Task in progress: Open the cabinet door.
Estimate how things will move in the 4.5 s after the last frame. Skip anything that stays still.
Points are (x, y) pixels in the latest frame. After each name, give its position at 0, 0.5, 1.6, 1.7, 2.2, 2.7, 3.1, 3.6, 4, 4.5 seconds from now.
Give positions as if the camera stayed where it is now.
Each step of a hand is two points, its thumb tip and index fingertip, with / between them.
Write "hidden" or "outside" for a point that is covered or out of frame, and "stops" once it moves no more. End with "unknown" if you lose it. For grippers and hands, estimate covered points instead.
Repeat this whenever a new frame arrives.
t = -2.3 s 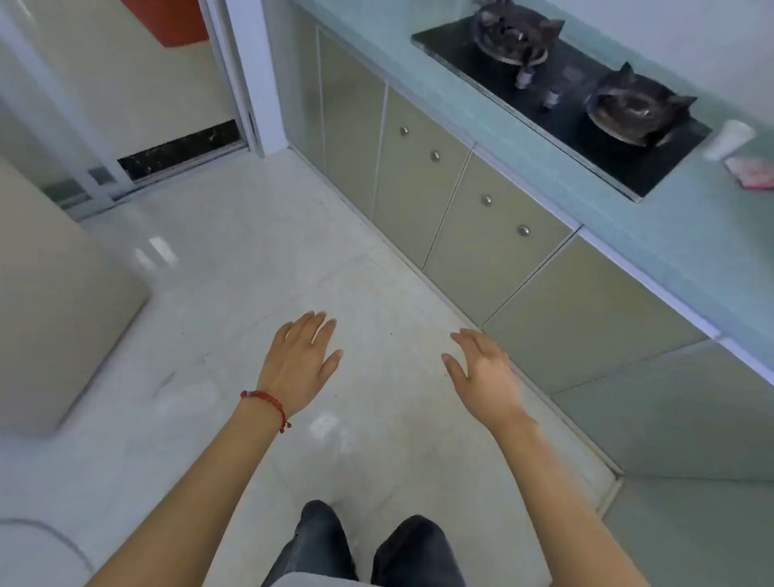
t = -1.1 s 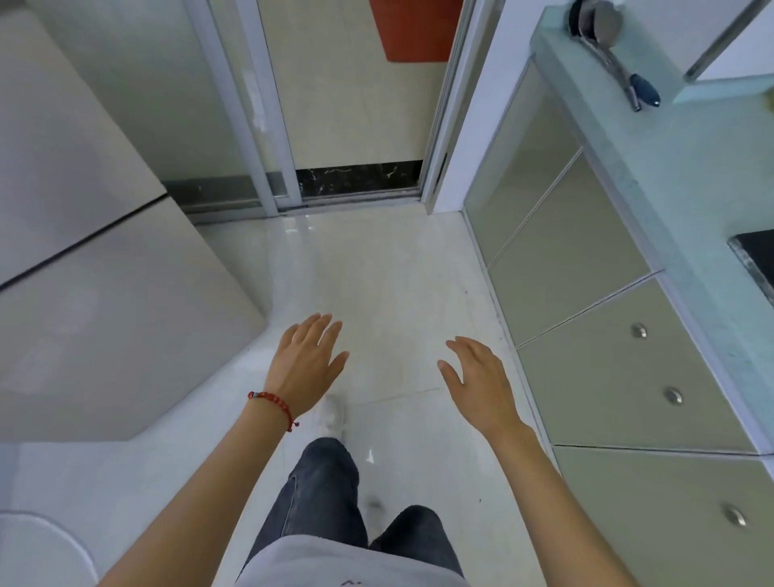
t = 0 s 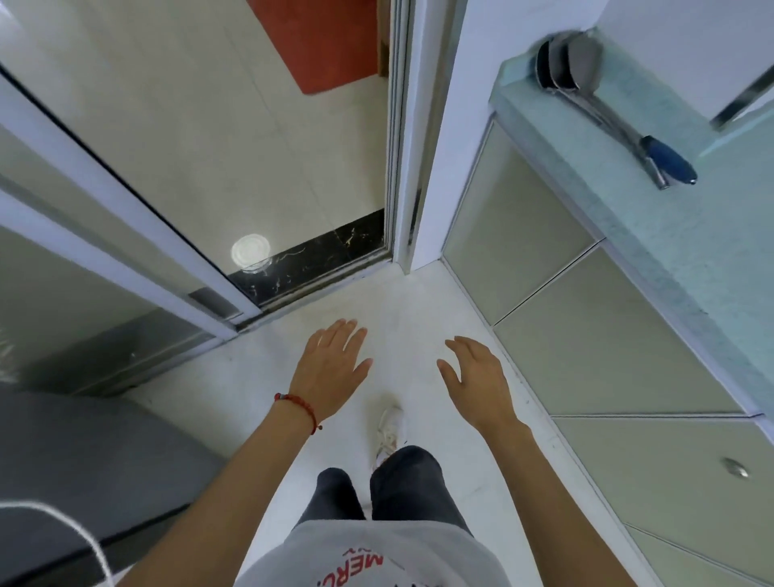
olive-green cabinet door: (514, 224) (514, 224) (514, 224) (514, 224) (518, 244) (500, 227) (479, 217) (458, 211) (449, 214) (433, 212)
olive-green cabinet door: (611, 345) (611, 345) (611, 345) (611, 345) (608, 351) (609, 363) (603, 381) (600, 396) (590, 420) (583, 437)
left hand: (365, 367)/(354, 344) (455, 282)/(446, 271) (561, 236)/(563, 234) (568, 230)/(573, 231) (589, 224)/(600, 215) (557, 234)/(559, 231) (518, 239)/(516, 236) (462, 229)/(462, 224) (443, 221)/(435, 219) (411, 202)/(407, 201)
right hand: (440, 360)/(449, 342) (520, 320)/(532, 310) (601, 264)/(610, 265) (605, 266)/(614, 267) (611, 261)/(625, 253) (588, 273)/(592, 279) (566, 306)/(568, 314) (554, 349)/(556, 355) (552, 395)/(558, 407) (561, 448)/(558, 455)

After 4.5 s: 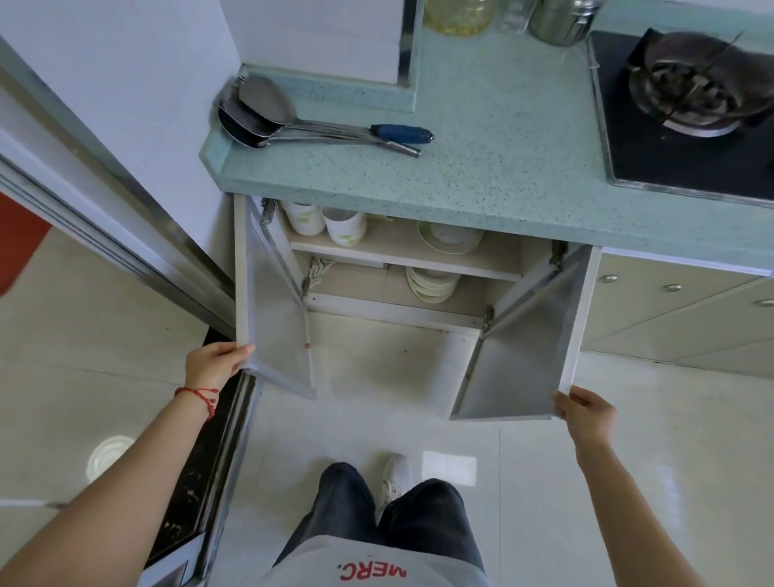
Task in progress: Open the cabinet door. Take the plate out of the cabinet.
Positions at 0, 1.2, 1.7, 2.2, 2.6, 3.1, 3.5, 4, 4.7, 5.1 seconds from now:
olive-green cabinet door: (269, 303) (293, 318) stops
olive-green cabinet door: (530, 345) (540, 361) stops
left hand: (255, 345)/(251, 349) (312, 370)/(307, 348) (357, 352)/(350, 337) (402, 314)/(390, 304) (405, 295)/(398, 287) (408, 290)/(403, 279) (416, 292)/(411, 279) (413, 284)/(411, 274) (419, 275)/(414, 265) (419, 276)/(415, 266)
right hand: (551, 398)/(555, 407) (422, 385)/(435, 359) (433, 362)/(444, 342) (463, 328)/(471, 311) (454, 307)/(463, 295) (446, 302)/(455, 292) (446, 301)/(455, 293) (443, 291)/(448, 284) (441, 281)/(453, 275) (441, 283)/(453, 275)

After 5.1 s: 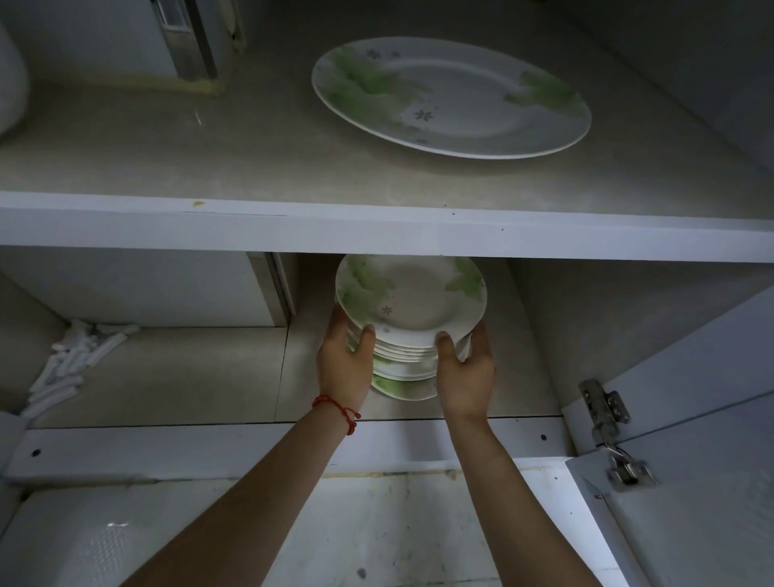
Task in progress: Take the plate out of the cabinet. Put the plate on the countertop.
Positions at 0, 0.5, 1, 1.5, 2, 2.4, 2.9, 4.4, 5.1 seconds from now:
round white plate with green flowers: (411, 297) (413, 305) (422, 311) (427, 331) (427, 374) (443, 421) (573, 468) hidden hidden
left hand: (371, 325)/(356, 300) (372, 336)/(360, 306) (372, 342)/(368, 325) (351, 326)/(347, 313) (337, 356)/(336, 344) (326, 395)/(329, 384) (364, 413)/(364, 402) unknown
right hand: (440, 334)/(467, 308) (448, 342)/(464, 317) (457, 354)/(461, 332) (481, 374)/(492, 337) (495, 394)/(501, 353) (512, 421)/(517, 374) (604, 467)/(603, 400) unknown

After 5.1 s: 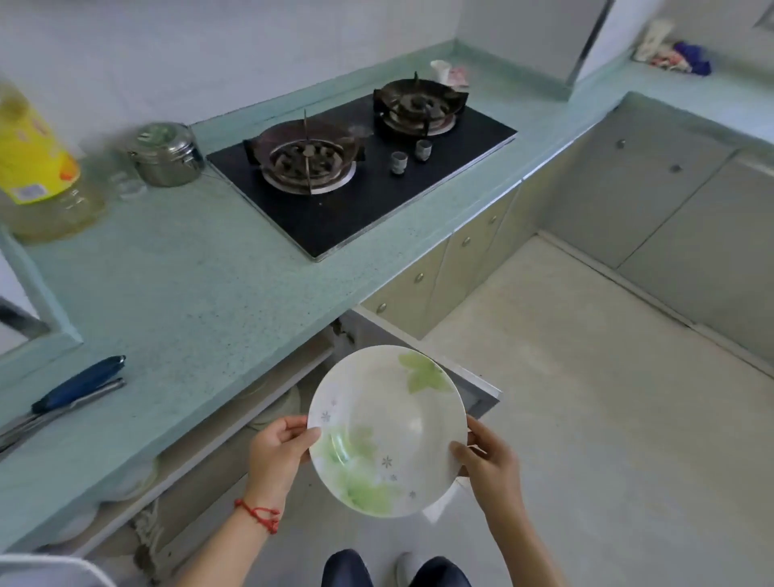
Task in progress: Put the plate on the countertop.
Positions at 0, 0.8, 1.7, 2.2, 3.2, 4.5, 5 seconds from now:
round white plate with green flowers: (387, 430) (661, 506) (749, 362) (760, 275) (760, 153) (764, 113) (758, 115)
left hand: (319, 431)/(318, 421) (576, 452)/(581, 444) (686, 329)/(689, 323) (702, 256)/(702, 252) (717, 145)/(720, 141) (732, 108)/(736, 101) (728, 108)/(730, 104)
right hand: (458, 450)/(446, 418) (745, 586)/(761, 545) outside outside outside outside outside

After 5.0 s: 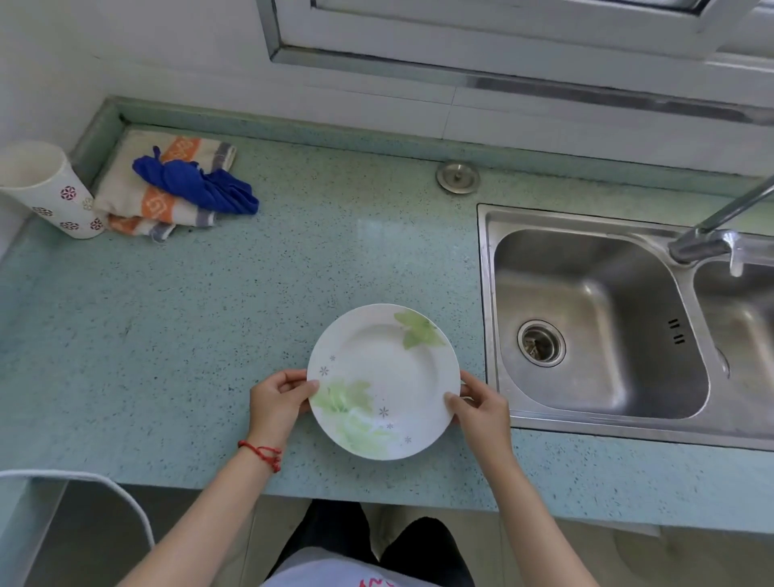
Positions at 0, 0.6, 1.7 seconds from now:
round white plate with green flowers: (383, 381) (379, 340) (379, 323)
left hand: (318, 380)/(314, 374) (316, 341)/(311, 333) (313, 334)/(300, 322)
right hand: (447, 397)/(447, 368) (439, 356)/(441, 330) (443, 335)/(446, 322)

